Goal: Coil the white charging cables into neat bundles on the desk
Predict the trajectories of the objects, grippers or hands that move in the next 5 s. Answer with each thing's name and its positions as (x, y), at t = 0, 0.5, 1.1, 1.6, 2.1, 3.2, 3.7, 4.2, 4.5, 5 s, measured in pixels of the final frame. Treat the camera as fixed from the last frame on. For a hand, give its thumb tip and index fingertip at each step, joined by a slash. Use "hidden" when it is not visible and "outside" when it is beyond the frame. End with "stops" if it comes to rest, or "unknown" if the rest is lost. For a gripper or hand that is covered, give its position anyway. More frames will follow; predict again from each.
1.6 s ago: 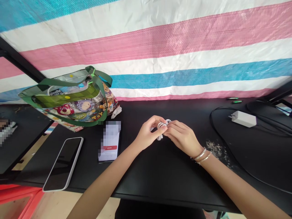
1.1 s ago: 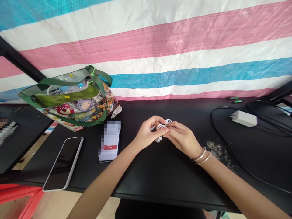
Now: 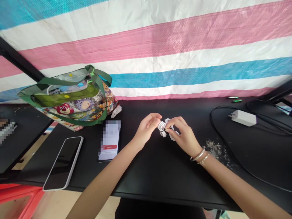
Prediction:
white bundled charging cable: (162, 128) (170, 129) (170, 124) (170, 127) (171, 126) (163, 130) (164, 130) (165, 131) stops
left hand: (161, 119)/(161, 119) (171, 130)/(175, 131) (171, 131)/(175, 131) (159, 119)/(161, 117) (164, 127)/(168, 137) (157, 119)/(162, 114) (162, 117)/(161, 117) (163, 118)/(160, 119) (164, 118)/(160, 120) (161, 118)/(158, 122)
right hand: (165, 126)/(165, 130) (167, 124)/(167, 126) (171, 121)/(170, 123) (171, 126)/(169, 127) (177, 124)/(175, 127) (166, 129)/(165, 133) (167, 128)/(167, 132) (166, 128)/(167, 132) (167, 127)/(168, 131) (167, 127)/(168, 130)

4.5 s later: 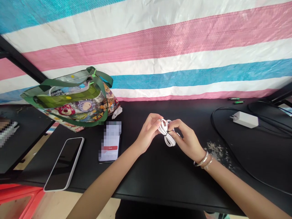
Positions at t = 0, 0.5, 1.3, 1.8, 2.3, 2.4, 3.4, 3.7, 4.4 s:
white bundled charging cable: (167, 133) (167, 133) (167, 131) (174, 130) (173, 130) (173, 130) (167, 128) (165, 130) (160, 134)
left hand: (164, 120)/(160, 122) (162, 120)/(158, 124) (158, 118)/(159, 120) (164, 123)/(164, 118) (165, 122)/(161, 115) (165, 122)/(161, 115) (166, 127)/(166, 115) (162, 124)/(164, 116) (157, 123)/(161, 119)
right hand: (167, 129)/(169, 133) (167, 129)/(169, 132) (169, 128)/(169, 130) (175, 126)/(172, 128) (173, 126)/(172, 128) (173, 126)/(172, 128) (167, 128)/(168, 129) (167, 128)/(167, 129) (168, 125)/(166, 127)

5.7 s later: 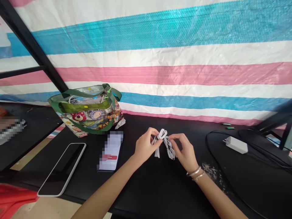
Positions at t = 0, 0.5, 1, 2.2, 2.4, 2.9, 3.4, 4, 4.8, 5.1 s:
white charging cable: (159, 137) (163, 138) (163, 140) (164, 139) (164, 139) (163, 139) (161, 140) (162, 142) (162, 144) (162, 145)
black twist tie: (159, 138) (163, 140) (163, 141) (165, 141) (165, 140) (163, 140) (163, 140) (166, 142) stops
left hand: (158, 141)/(158, 135) (158, 142)/(163, 138) (158, 142)/(163, 135) (162, 144)/(167, 140) (162, 144)/(167, 140) (158, 143)/(166, 139) (155, 140)/(163, 139) (158, 144)/(164, 141) (163, 147)/(164, 144) (163, 146)/(165, 147)
right hand: (171, 138)/(168, 139) (167, 140)/(165, 141) (166, 141)/(159, 139) (167, 140)/(167, 145) (167, 141)/(167, 143) (165, 141)/(165, 145) (169, 139)/(166, 145) (171, 137)/(171, 142) (168, 140)/(169, 143) (169, 141)/(170, 143)

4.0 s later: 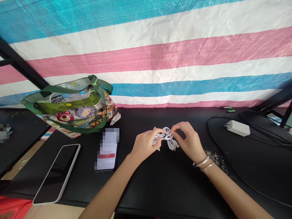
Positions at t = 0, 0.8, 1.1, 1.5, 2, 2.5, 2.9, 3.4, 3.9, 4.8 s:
white charging cable: (161, 136) (161, 137) (161, 138) (161, 139) (159, 137) (159, 138) (159, 139) (158, 139) (163, 140) (156, 131)
black twist tie: (166, 134) (167, 135) (167, 135) (166, 135) (165, 134) (164, 135) (165, 136) (163, 139) (173, 132) (178, 129)
left hand: (157, 137)/(164, 133) (163, 140)/(163, 137) (162, 139)/(164, 140) (162, 138)/(165, 142) (161, 137)/(161, 136) (162, 139)/(163, 137) (162, 139)/(162, 138) (162, 139)/(161, 138) (165, 142)/(166, 136) (153, 129)/(156, 128)
right hand: (171, 129)/(171, 134) (168, 132)/(169, 135) (168, 133)/(169, 136) (169, 133)/(169, 136) (168, 134)/(167, 138) (168, 134)/(165, 137) (169, 135)/(167, 138) (168, 138)/(167, 144) (172, 130)/(177, 130) (179, 125)/(183, 125)

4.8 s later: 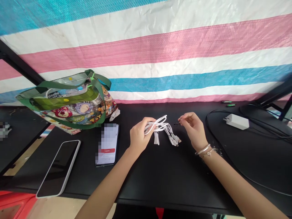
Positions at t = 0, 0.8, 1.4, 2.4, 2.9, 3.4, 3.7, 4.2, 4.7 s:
white charging cable: (156, 125) (154, 124) (157, 123) (159, 115) (164, 117) (165, 119) stops
left hand: (153, 124)/(156, 123) (151, 123)/(155, 124) (152, 122)/(157, 124) (142, 112)/(145, 120) (150, 116)/(151, 125) (148, 117)/(146, 125) (145, 116)/(143, 126) (141, 112)/(138, 121) (140, 111)/(138, 117)
right hand: (179, 119)/(182, 119) (174, 123)/(170, 122) (167, 124)/(167, 127) (197, 108)/(197, 112) (208, 102)/(208, 109) (213, 103)/(212, 112) (210, 105)/(212, 115) (201, 109)/(206, 110) (204, 103)/(205, 108)

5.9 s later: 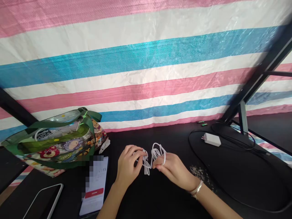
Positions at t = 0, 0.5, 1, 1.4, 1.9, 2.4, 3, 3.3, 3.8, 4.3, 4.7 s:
white charging cable: (156, 153) (153, 167) (155, 161) (155, 152) (157, 142) (157, 155) (158, 169) (161, 174) (156, 164) (155, 163) (155, 168)
left hand: (139, 155)/(146, 157) (147, 159)/(151, 161) (131, 151)/(134, 152) (117, 146)/(120, 148) (112, 144)/(113, 146) (134, 156)/(139, 159) (156, 172)/(156, 177) (161, 181)/(161, 182) (148, 162)/(152, 166) (148, 161)/(150, 165) (150, 164)/(155, 169)
right hand: (156, 166)/(153, 171) (146, 200)/(140, 197) (169, 147)/(163, 150) (196, 132)/(183, 131) (204, 126)/(208, 131) (179, 147)/(168, 158) (142, 197)/(146, 203) (141, 200)/(141, 197) (143, 179)/(147, 190) (168, 151)/(154, 146) (167, 145)/(164, 147)

